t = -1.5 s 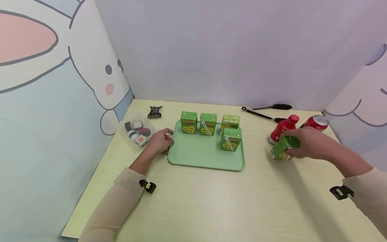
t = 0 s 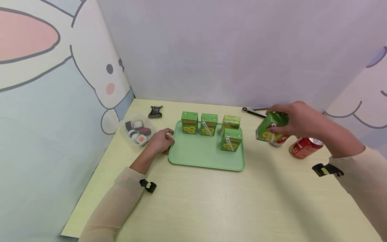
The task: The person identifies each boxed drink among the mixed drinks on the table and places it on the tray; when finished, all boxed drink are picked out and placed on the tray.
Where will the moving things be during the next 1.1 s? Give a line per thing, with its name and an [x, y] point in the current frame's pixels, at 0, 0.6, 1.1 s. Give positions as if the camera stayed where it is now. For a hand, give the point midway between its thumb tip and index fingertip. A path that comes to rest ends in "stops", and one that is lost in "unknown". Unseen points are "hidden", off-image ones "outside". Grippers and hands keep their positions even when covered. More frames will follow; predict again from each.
green juice box: [271, 128] [257, 120] hidden
right hand: [271, 124] [255, 117] unknown

